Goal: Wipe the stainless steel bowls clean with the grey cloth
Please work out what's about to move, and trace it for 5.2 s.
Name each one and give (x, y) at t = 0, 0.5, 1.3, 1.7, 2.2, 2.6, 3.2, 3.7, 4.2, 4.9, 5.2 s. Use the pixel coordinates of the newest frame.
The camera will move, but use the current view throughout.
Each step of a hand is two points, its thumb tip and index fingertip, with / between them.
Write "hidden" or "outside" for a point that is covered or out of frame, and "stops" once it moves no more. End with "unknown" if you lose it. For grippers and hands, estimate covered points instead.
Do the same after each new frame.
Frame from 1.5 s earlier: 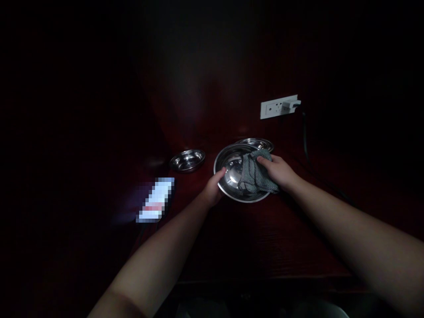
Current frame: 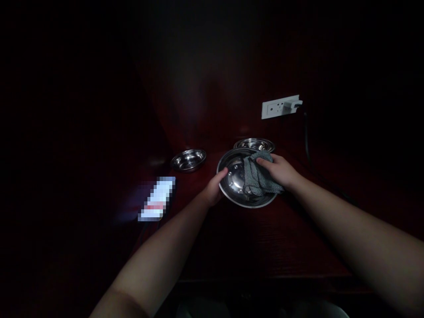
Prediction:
large stainless steel bowl: (247, 178) (247, 180) (248, 172) (246, 169) (245, 169) (246, 171) stops
left hand: (226, 169)/(239, 170) (227, 169)/(240, 171) (216, 165)/(237, 166) (224, 169)/(240, 169) (224, 171)/(238, 169) (223, 167)/(239, 167) (219, 164)/(239, 164) (220, 165)/(240, 166) stops

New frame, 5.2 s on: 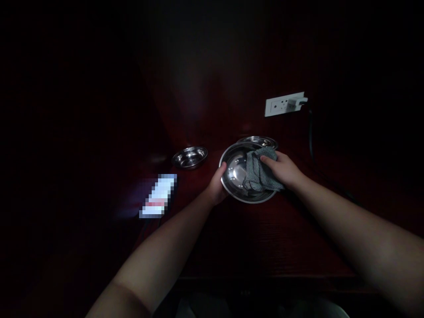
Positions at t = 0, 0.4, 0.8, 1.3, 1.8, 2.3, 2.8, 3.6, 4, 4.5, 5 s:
large stainless steel bowl: (249, 172) (250, 174) (252, 180) (253, 183) (251, 169) (248, 172) (248, 173) (251, 179) (251, 180) (248, 171) (248, 173)

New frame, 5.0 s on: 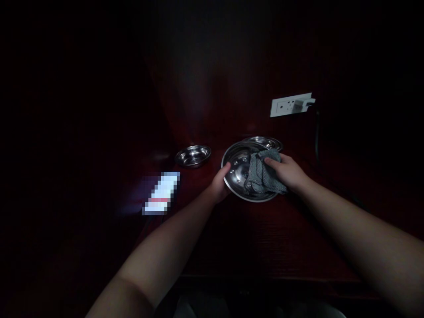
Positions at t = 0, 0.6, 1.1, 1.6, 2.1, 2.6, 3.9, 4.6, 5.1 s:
large stainless steel bowl: (251, 172) (253, 176) (253, 177) (254, 178) (254, 178) (255, 180) (255, 180) (255, 166) (253, 167)
right hand: (264, 159)/(263, 160) (264, 160)/(262, 161) (264, 159)/(262, 161) (264, 159)/(262, 161) (264, 160)/(262, 161) (264, 160)/(262, 162) (263, 161)/(261, 162) (270, 153)/(268, 155) (269, 154)/(266, 157)

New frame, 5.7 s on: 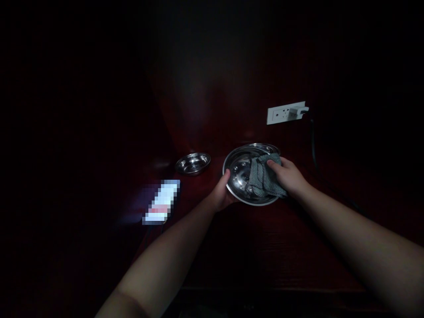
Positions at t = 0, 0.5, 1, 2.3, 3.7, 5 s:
large stainless steel bowl: (252, 176) (253, 178) (255, 182) (253, 177) (246, 173) (242, 183)
grey cloth: (266, 176) (266, 177) (268, 180) (266, 177) (275, 163) (250, 169)
left hand: (228, 170)/(248, 172) (226, 170)/(248, 174) (227, 171)/(248, 177) (224, 167)/(245, 174) (255, 189)/(263, 182) (216, 171)/(225, 170)
right hand: (267, 161)/(265, 162) (267, 161)/(265, 162) (264, 164)/(263, 164) (267, 162)/(264, 165) (285, 146)/(276, 151) (255, 192)/(253, 154)

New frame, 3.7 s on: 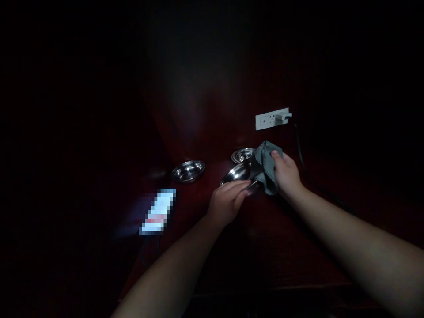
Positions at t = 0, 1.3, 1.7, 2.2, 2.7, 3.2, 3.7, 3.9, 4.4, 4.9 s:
large stainless steel bowl: (240, 178) (237, 188) (241, 190) (244, 192) (244, 192) (245, 194) (247, 197) stops
grey cloth: (266, 166) (243, 173) (248, 170) (250, 170) (251, 169) (251, 171) (251, 172) (251, 172) (250, 175) (250, 176)
left hand: (248, 192)/(256, 185) (212, 177)/(220, 176) (216, 177)/(224, 177) (219, 177)/(226, 179) (220, 177)/(225, 179) (221, 176)/(226, 181) (224, 177)/(229, 181) stops
right hand: (273, 151)/(266, 155) (249, 196)/(245, 159) (247, 181)/(244, 167) (247, 177)/(247, 170) (248, 178)/(246, 169) (248, 180)/(244, 173) (247, 180)/(245, 172) (247, 180)/(248, 172) (250, 173)/(249, 173) (250, 177)/(245, 169)

